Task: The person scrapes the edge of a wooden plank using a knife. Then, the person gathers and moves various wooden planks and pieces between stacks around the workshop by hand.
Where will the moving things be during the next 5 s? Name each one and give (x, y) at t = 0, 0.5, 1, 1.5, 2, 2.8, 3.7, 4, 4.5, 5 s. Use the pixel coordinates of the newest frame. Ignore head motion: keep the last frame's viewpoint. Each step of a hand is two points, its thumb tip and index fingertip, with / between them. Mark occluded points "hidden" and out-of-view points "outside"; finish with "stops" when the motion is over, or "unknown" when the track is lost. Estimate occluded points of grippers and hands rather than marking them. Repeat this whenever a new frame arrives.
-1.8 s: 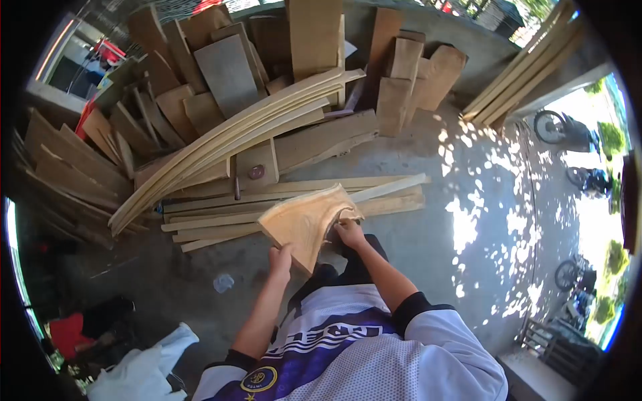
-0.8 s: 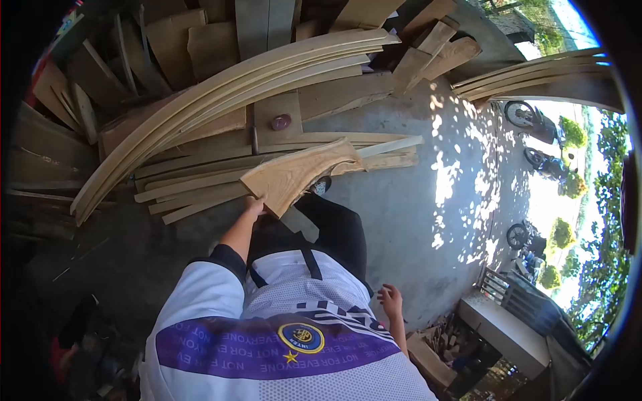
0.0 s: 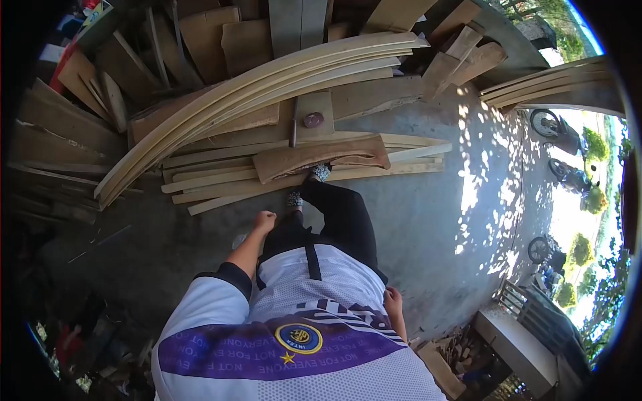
long pale wooden plank: (542, 75) (542, 75) (542, 75) (542, 75) (542, 75) (542, 75) (581, 56) (585, 62) (588, 67) (580, 53)
long pale wooden plank: (545, 83) (545, 83) (545, 83) (545, 83) (545, 83) (545, 83) (545, 83) (545, 83) (568, 61) (568, 61)
left hand: (275, 214)/(274, 216) (278, 210)/(278, 211) (423, 181)/(418, 180) (457, 164)/(451, 159) (517, 147)/(514, 146) (550, 98)/(548, 97) (588, 70)/(585, 63) (589, 74)/(587, 68) (590, 78)/(589, 72) (587, 76)/(586, 68)
right hand: (386, 288)/(385, 285) (422, 235)/(419, 232) (476, 257)/(474, 256) (483, 244)/(479, 243) (511, 218)/(509, 218) (551, 159)/(549, 159) (576, 81)/(576, 78) stops

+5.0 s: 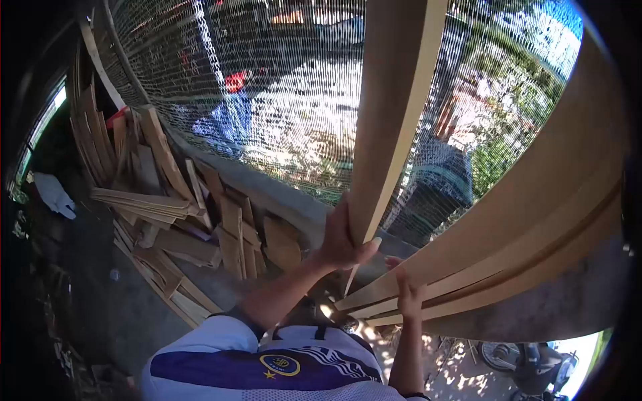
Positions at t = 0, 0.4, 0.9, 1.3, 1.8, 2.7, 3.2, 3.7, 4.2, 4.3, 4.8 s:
long pale wooden plank: (381, 150) (302, 190) (176, 345) (141, 365) (94, 393) (83, 347) (85, 287) (100, 280) (121, 273) (126, 271) (149, 266)
long pale wooden plank: (492, 226) (443, 194) (223, 331) (147, 371) (94, 395) (61, 328) (69, 279) (87, 266) (111, 257) (116, 256) (136, 261)
left hand: (377, 237)/(371, 201) (298, 310)/(291, 249) outside/(221, 396) outside unknown
right hand: (399, 271)/(397, 267) (351, 292)/(350, 278) (275, 383)/(271, 370) outside/(218, 400) outside (105, 347)/(100, 336) (101, 306)/(99, 297) (116, 293)/(117, 285) (126, 272)/(127, 268) (130, 270)/(132, 266) (144, 268)/(146, 264)

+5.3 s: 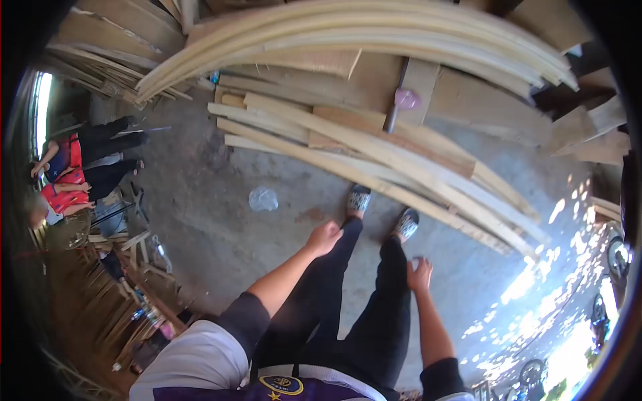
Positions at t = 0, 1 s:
left hand: (342, 231)/(336, 231) (192, 255)/(193, 249)
right hand: (409, 261)/(416, 257) (361, 335)/(367, 333)

